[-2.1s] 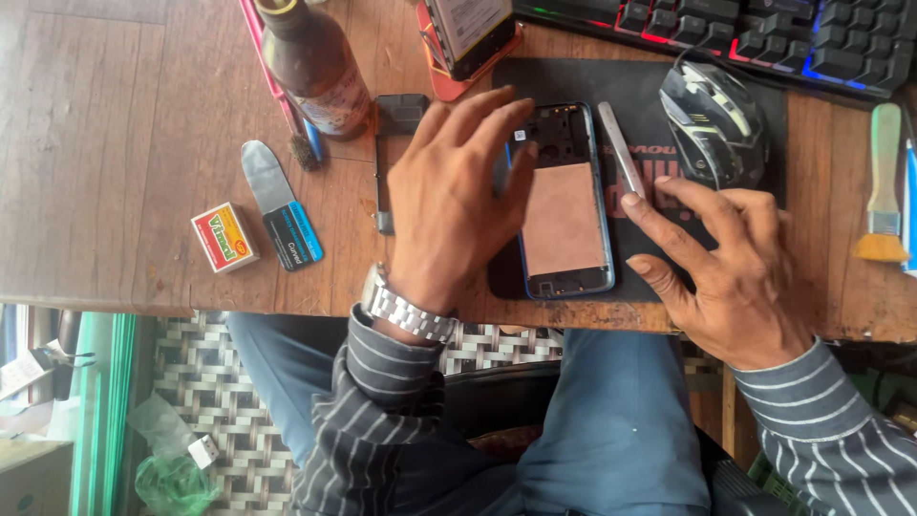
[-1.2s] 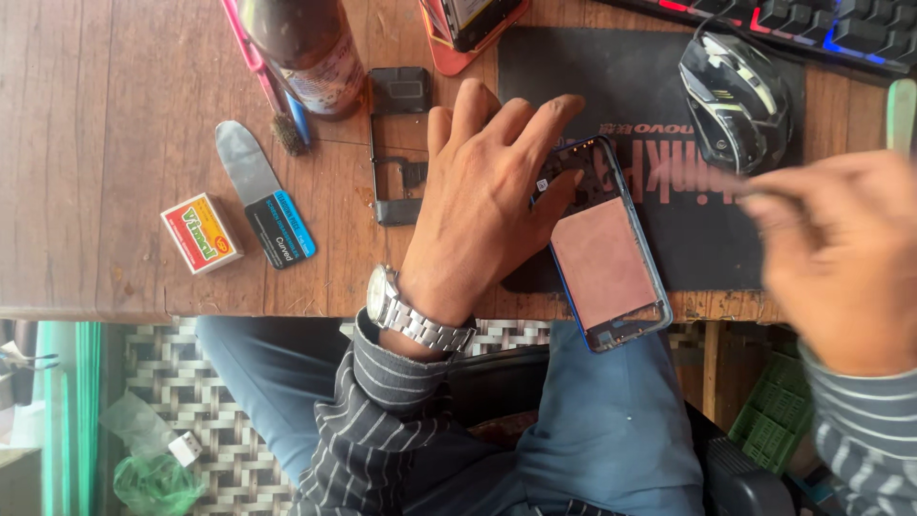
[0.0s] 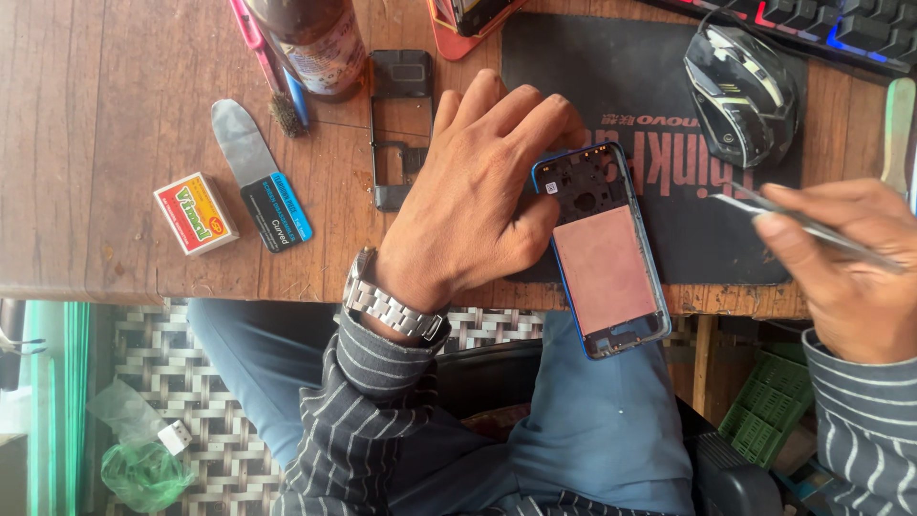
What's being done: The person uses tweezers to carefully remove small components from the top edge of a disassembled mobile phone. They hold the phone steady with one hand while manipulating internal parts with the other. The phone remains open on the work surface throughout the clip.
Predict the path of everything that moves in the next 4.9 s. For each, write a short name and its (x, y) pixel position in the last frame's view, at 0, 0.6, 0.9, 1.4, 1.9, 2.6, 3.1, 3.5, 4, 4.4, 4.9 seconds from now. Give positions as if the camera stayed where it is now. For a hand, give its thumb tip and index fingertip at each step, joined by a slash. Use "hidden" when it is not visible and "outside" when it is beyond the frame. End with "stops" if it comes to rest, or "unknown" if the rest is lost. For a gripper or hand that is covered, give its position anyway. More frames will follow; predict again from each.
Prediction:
curved metal tweezers: (810, 225) (844, 195) (864, 179) (706, 175) (704, 177) (737, 252) (689, 232) (731, 321) (722, 295) (712, 242) (740, 295)
left hand: (539, 218)/(557, 147) (540, 192)/(564, 155) (539, 198)/(569, 172) (605, 240)/(606, 161) (597, 240)/(598, 158) (598, 223)/(595, 165) (590, 204)/(613, 186) (590, 200)/(613, 181) (581, 202)/(607, 182) (580, 201)/(597, 162) (590, 248)/(546, 216)
right hand: (762, 219)/(780, 201) (907, 227)/(886, 224) (827, 222)/(834, 213) (690, 179)/(688, 166) (685, 187)/(660, 169) (731, 273)/(728, 256) (685, 248)/(673, 229) (712, 324)/(693, 304) (702, 298)/(683, 272) (712, 265)/(704, 241) (737, 289)/(732, 273)

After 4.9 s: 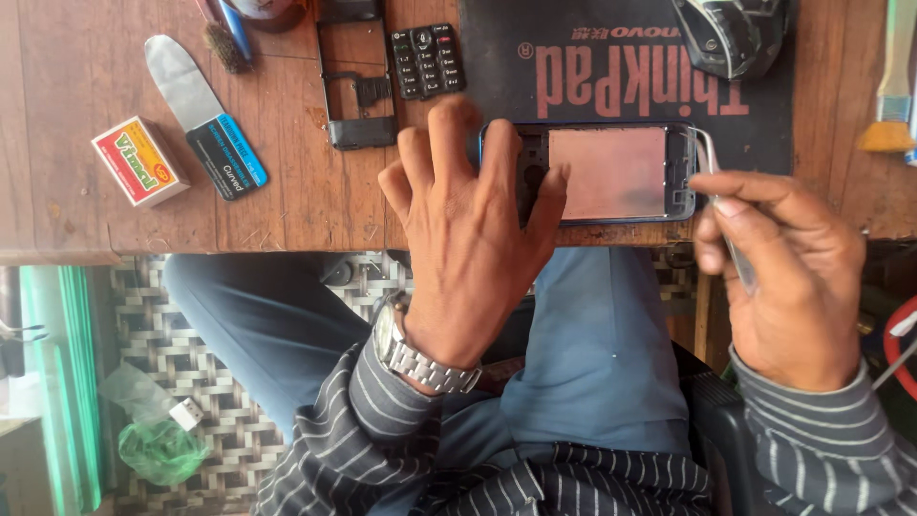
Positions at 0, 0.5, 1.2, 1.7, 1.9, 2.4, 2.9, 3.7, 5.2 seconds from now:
open blue smartphone frame with copper panel: (590, 173) (607, 172) (606, 169) (610, 167) (608, 166) (610, 167) (609, 167) (616, 163) (626, 163)
curved metal tweezers: (724, 212) (804, 175) (676, 153) (696, 146) (723, 138) (698, 158) (709, 153) (714, 141) (705, 154)
left hand: (563, 172)/(513, 139) (587, 244)/(556, 132) (598, 241)/(558, 133) (599, 241)/(560, 132) (599, 241)/(559, 129) (604, 243)/(563, 132) (606, 244)/(563, 134) (612, 237)/(566, 135) (617, 248)/(597, 120)
right hand: (720, 206)/(715, 191) (749, 177)/(754, 169) (635, 153)/(659, 137) (655, 135)/(677, 134) (679, 125)/(699, 117) (657, 141)/(680, 139) (670, 143)/(693, 144) (674, 135)/(691, 128) (664, 145)/(688, 132)

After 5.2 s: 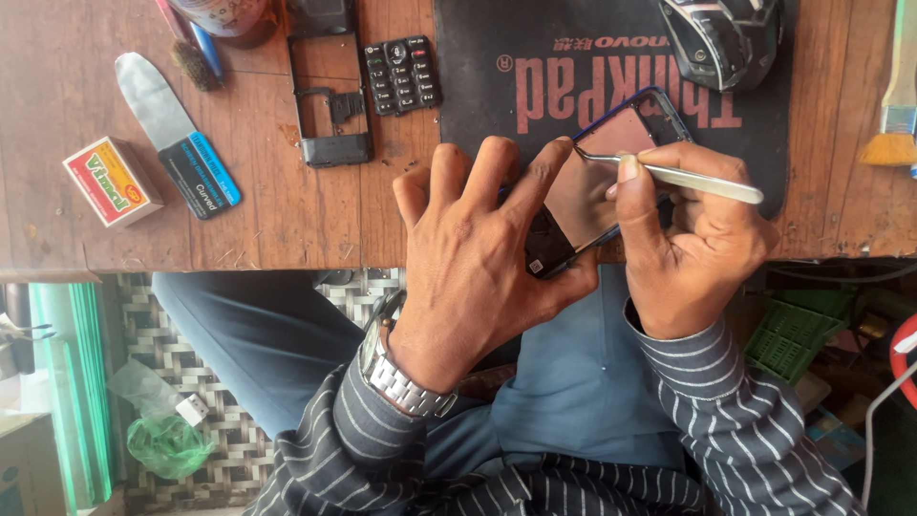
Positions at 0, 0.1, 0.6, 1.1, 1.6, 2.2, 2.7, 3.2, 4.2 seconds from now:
curved metal tweezers: (672, 175) (677, 173) (690, 170) (708, 147) (701, 146) (713, 142) (710, 140) (737, 131) (732, 133)
left hand: (587, 266)/(563, 139) (587, 267)/(563, 137) (588, 267)/(560, 138) (607, 258)/(562, 133) (611, 252)/(580, 125) stops
right hand: (632, 165)/(656, 152) (633, 161)/(656, 152) (645, 154)/(670, 145) (667, 136)/(688, 125) (659, 140)/(681, 128) (669, 130)/(687, 119) (670, 131)/(690, 123) (694, 120)/(714, 111) (687, 124)/(710, 115)

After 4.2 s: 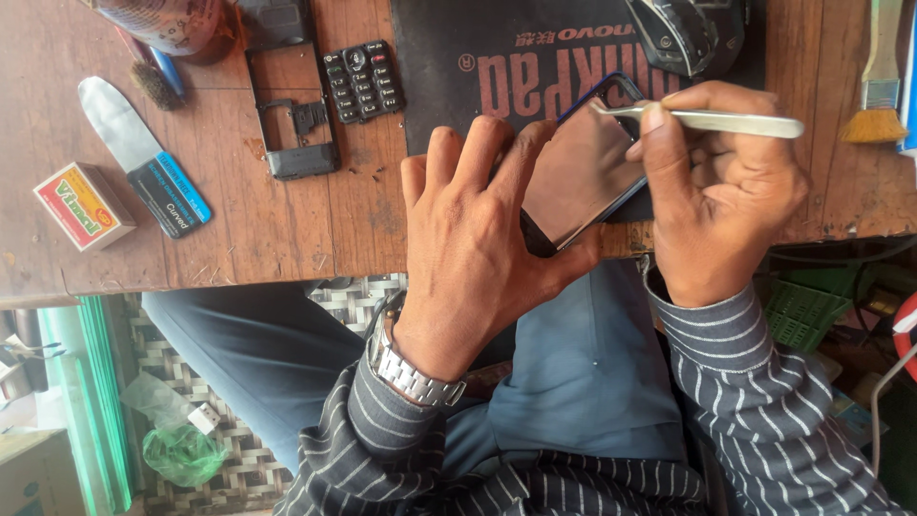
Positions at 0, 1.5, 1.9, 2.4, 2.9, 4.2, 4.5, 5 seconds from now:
curved metal tweezers: (699, 119) (686, 130) (663, 151) (666, 148) (630, 181) (638, 175) (642, 174) (633, 183)
left hand: (586, 244)/(544, 121) (587, 243)/(540, 119) (586, 243)/(543, 118) (583, 247)/(536, 111) (565, 259)/(517, 154) (566, 256)/(515, 150) stops
right hand: (653, 112)/(677, 101) (643, 123)/(656, 116) (619, 140)/(637, 131) (618, 138)/(638, 136) (595, 172)/(615, 160) (597, 165)/(616, 160) (599, 166)/(620, 164) (591, 168)/(612, 163)

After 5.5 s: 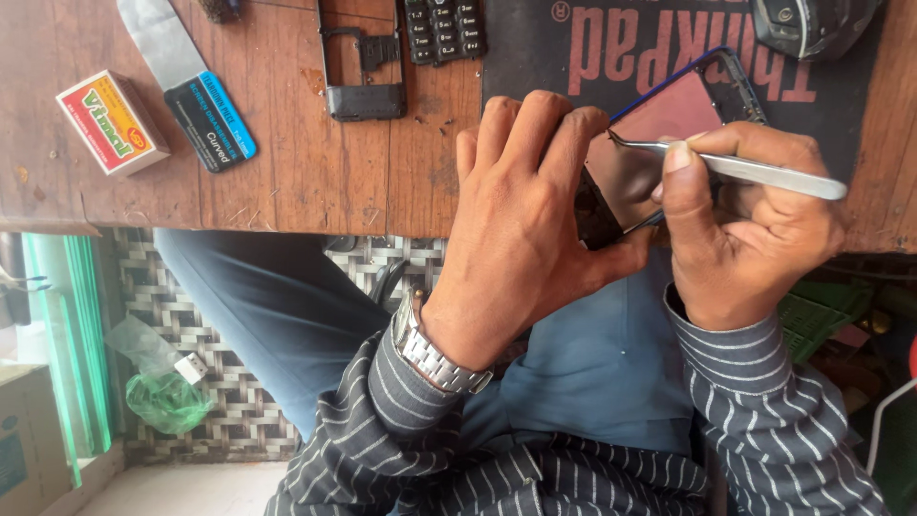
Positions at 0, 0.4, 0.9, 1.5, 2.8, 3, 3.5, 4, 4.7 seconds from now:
curved metal tweezers: (729, 166) (723, 169) (726, 167) (724, 172) (719, 175) (732, 163) (711, 165) (712, 158) (720, 164)
left hand: (637, 244)/(602, 120) (633, 244)/(599, 116) (634, 240)/(598, 118) (635, 242)/(595, 124) (637, 238)/(596, 121) (637, 233)/(596, 119) (641, 236)/(597, 117) (639, 228)/(601, 116) (614, 254)/(605, 115)
right hand: (681, 147)/(703, 147) (680, 149)/(702, 149) (677, 151)/(700, 151) (679, 155)/(703, 147) (677, 151)/(699, 151) (689, 146)/(711, 143) (668, 153)/(694, 137) (672, 148)/(692, 130) (689, 151)/(707, 135)

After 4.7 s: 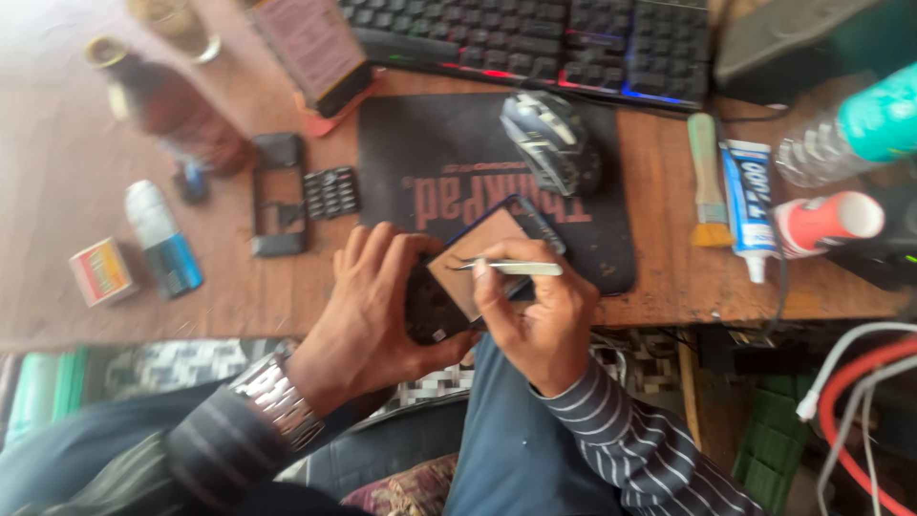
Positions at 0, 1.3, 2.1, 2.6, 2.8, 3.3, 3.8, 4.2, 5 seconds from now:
curved metal tweezers: (509, 267) (538, 242) (523, 243) (536, 244) (535, 246) (532, 247) (541, 246) stops
left hand: (469, 341)/(437, 242) (470, 347)/(427, 250) (475, 346)/(437, 260) stops
right hand: (486, 260)/(494, 249) (508, 250)/(526, 235) (491, 242)/(509, 229) (506, 243)/(522, 234) (501, 242)/(520, 236) (502, 245)/(521, 237) (506, 246)/(525, 237) stops

